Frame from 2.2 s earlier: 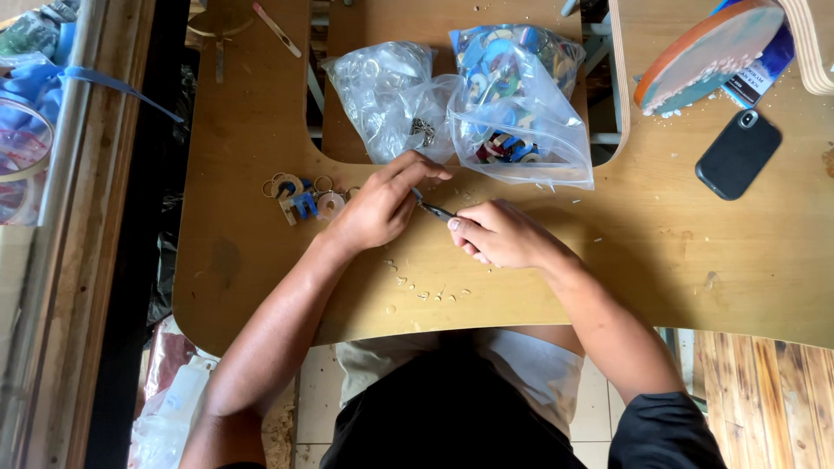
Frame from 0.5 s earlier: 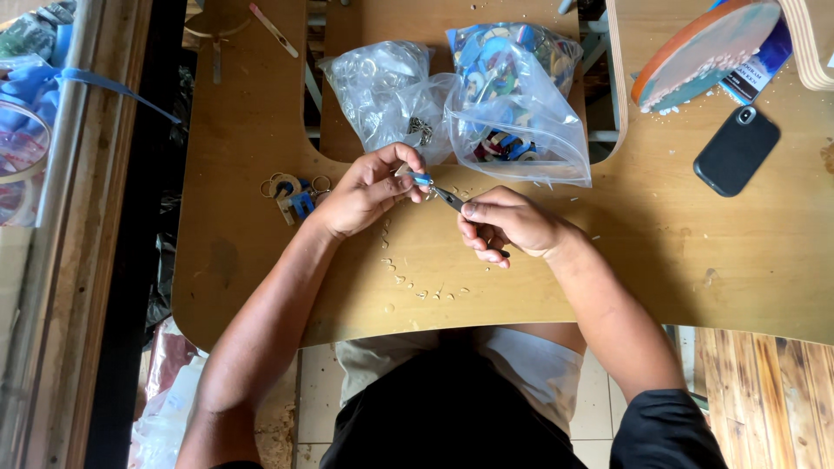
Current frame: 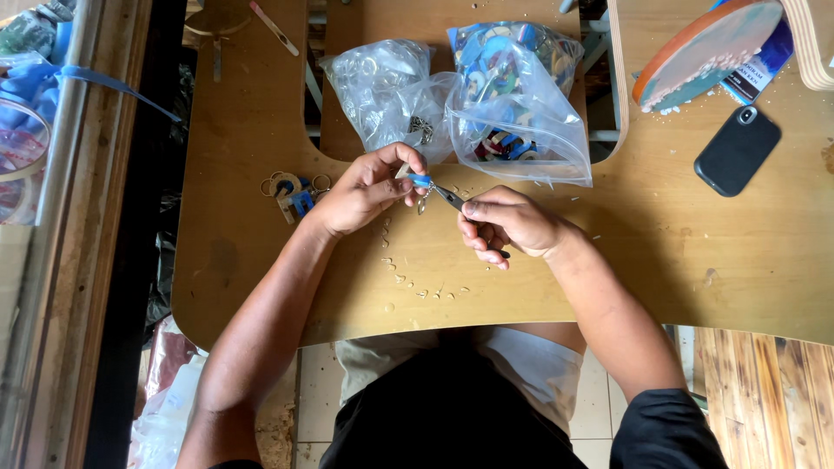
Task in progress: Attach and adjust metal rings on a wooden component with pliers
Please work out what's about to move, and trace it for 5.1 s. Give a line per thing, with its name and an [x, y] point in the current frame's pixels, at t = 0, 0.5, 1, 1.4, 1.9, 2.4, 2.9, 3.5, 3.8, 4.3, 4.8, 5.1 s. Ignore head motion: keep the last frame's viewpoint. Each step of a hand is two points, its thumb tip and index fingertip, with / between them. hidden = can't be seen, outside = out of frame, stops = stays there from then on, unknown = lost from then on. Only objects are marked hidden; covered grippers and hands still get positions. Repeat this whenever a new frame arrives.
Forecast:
left hand: [412, 183]/[422, 170] [407, 187]/[430, 170] [401, 191]/[428, 176] [401, 190]/[425, 184] [410, 191]/[426, 199] [414, 190]/[430, 194] [406, 185]/[422, 178] [435, 184]/[433, 174] [433, 177]/[431, 174] [431, 176]/[431, 173] [427, 182]/[423, 170] [425, 178]/[421, 165]
right hand: [462, 207]/[472, 240] [452, 217]/[464, 247] [450, 218]/[462, 246] [449, 220]/[462, 249] [450, 220]/[456, 246] [457, 216]/[470, 228] [460, 211]/[465, 237] [463, 201]/[466, 231] [458, 201]/[460, 230] [457, 218]/[432, 221] [460, 215]/[435, 209] [459, 215]/[443, 214]

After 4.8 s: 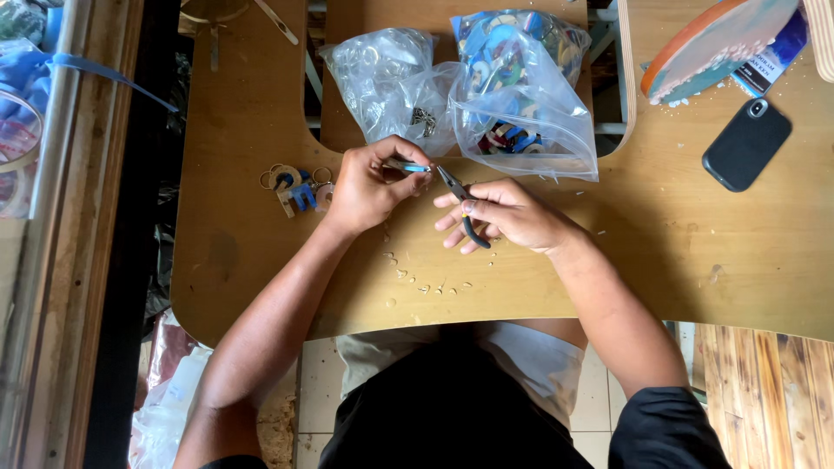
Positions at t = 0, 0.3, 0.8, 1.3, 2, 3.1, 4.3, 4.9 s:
blue and wood letter charm with key ring: [410, 167] [410, 165] [405, 165] hidden hidden [425, 176] [423, 169] [418, 170]
left hand: [429, 176]/[425, 163] [427, 172]/[423, 158] [422, 165]/[418, 159] [415, 162]/[422, 164] [421, 169]/[431, 176] [439, 183]/[436, 166] [432, 174]/[432, 171] [425, 174]/[431, 178]
right hand: [463, 210]/[437, 204] [462, 210]/[445, 209] [455, 203]/[461, 224] [458, 201]/[476, 217] [473, 202]/[479, 220] [474, 211]/[478, 227] [464, 216]/[444, 218] [465, 213]/[443, 217]

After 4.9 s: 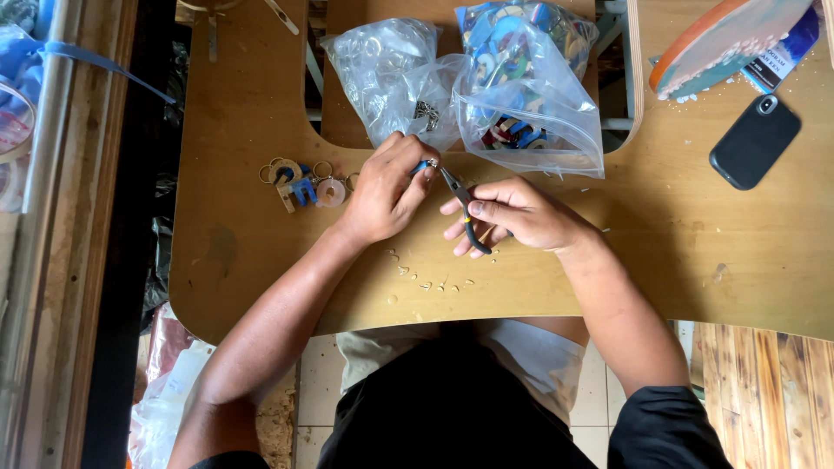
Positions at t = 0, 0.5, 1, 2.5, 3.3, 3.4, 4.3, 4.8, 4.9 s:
black-handled needle-nose pliers: [463, 195] [462, 197] [460, 197] [477, 189] [477, 190] [479, 189] [473, 199] [473, 198] [478, 193]
blue and wood letter charm with key ring: [422, 165] [426, 169] [426, 169] [437, 180] hidden hidden hidden hidden [424, 185]
left hand: [430, 169]/[436, 173] [435, 170]/[438, 172] [436, 172]/[440, 168] [449, 186]/[444, 167] [446, 180]/[435, 172] [443, 177]/[433, 170] stops
right hand: [469, 210]/[446, 213] [469, 211]/[444, 214] [468, 211]/[443, 214] [491, 201]/[478, 205] [490, 203]/[485, 223] [492, 202]/[491, 223] [485, 210]/[472, 227] [485, 211]/[470, 217] [484, 210]/[468, 213]

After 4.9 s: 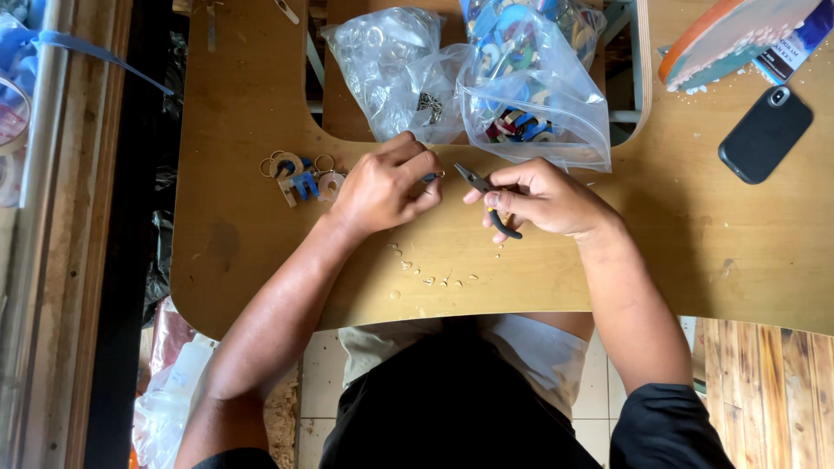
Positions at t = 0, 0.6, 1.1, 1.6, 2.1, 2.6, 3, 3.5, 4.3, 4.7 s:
black-handled needle-nose pliers: [482, 186] [477, 188] [471, 201] [467, 206] [465, 211] [464, 200] [461, 198] [459, 199] [459, 205] [468, 203]
blue and wood letter charm with key ring: [427, 179] [414, 178] [412, 193] [413, 199] [412, 203] [411, 189] [410, 187] hidden hidden [414, 184]
left hand: [442, 175]/[435, 175] [436, 188]/[432, 174] [430, 209]/[431, 198] [428, 217]/[429, 210] [429, 224]/[432, 217] [430, 206]/[438, 196] [427, 200]/[435, 191] [428, 194]/[427, 193] [433, 193]/[428, 197] [432, 185]/[438, 179]
right hand: [488, 204]/[472, 207] [474, 197]/[483, 205] [488, 201]/[482, 205] [482, 206]/[474, 209] [474, 212]/[470, 213] [480, 210]/[467, 205] [482, 205]/[467, 202] [474, 207]/[465, 203] [475, 221]/[463, 211] [489, 213]/[461, 193]

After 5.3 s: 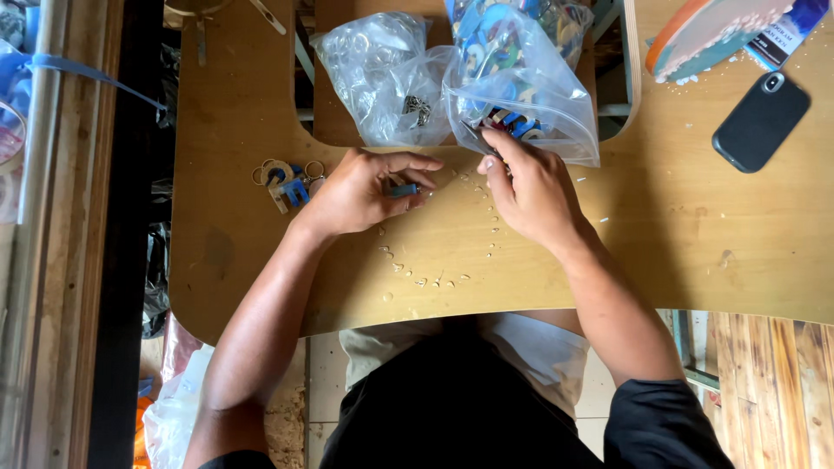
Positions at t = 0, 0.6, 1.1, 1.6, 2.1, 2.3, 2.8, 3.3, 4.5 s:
black-handled needle-nose pliers: [483, 145] [492, 154] [493, 141] [664, 83] [652, 77] [621, 84] [567, 121] [432, 105] [417, 109]
blue and wood letter charm with key ring: [403, 190] [276, 156] [260, 169] stops
blue and white letter charm: hidden hidden hidden hidden hidden hidden [426, 137] [354, 128] [383, 138]
left hand: [421, 203]/[440, 167] [305, 161]/[302, 140] [282, 144]/[286, 132] [439, 182]/[435, 168] [523, 118]/[520, 118] [521, 119]/[522, 117] [429, 145]/[430, 120] [361, 137]/[365, 127] [388, 146]/[391, 138]
right hand: [492, 158]/[480, 136] [482, 166]/[478, 141] [486, 157]/[483, 137] [656, 93]/[649, 60] [645, 73]/[644, 54] [610, 80]/[608, 71] [551, 119]/[540, 121] [426, 111]/[418, 104] [426, 120]/[430, 117]

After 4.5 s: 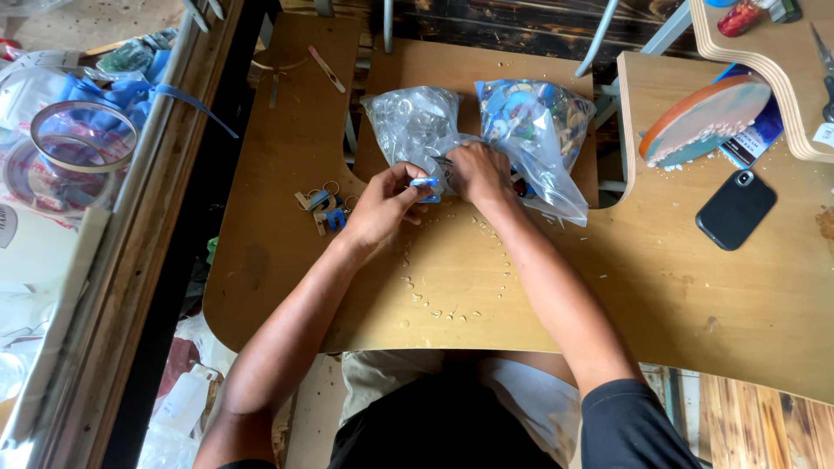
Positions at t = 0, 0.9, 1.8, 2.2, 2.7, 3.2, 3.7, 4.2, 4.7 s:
black-handled needle-nose pliers: [447, 165] [505, 176] [495, 180] [494, 184] [479, 207] [473, 212] stops
blue and white letter charm: [424, 184] [435, 196] [434, 217] [427, 229] [418, 222] [413, 200] [412, 200] hidden hidden
metal key ring with chain: hidden [474, 198] [468, 208] [454, 207] [447, 194] stops
left hand: [428, 190]/[430, 184] [427, 201]/[448, 189] [468, 226]/[468, 222] [453, 206]/[452, 208] [445, 195]/[444, 198] [446, 193]/[444, 193] [442, 193]/[441, 193] [450, 200]/[451, 194] [443, 194]/[447, 195]
right hand: [454, 175]/[457, 173] [478, 198]/[482, 192] [472, 205]/[472, 205] [485, 199]/[474, 200] [476, 219]/[473, 232] [466, 219]/[483, 244] [470, 223]/[473, 242] [472, 221]/[476, 238] [469, 226]/[475, 251]

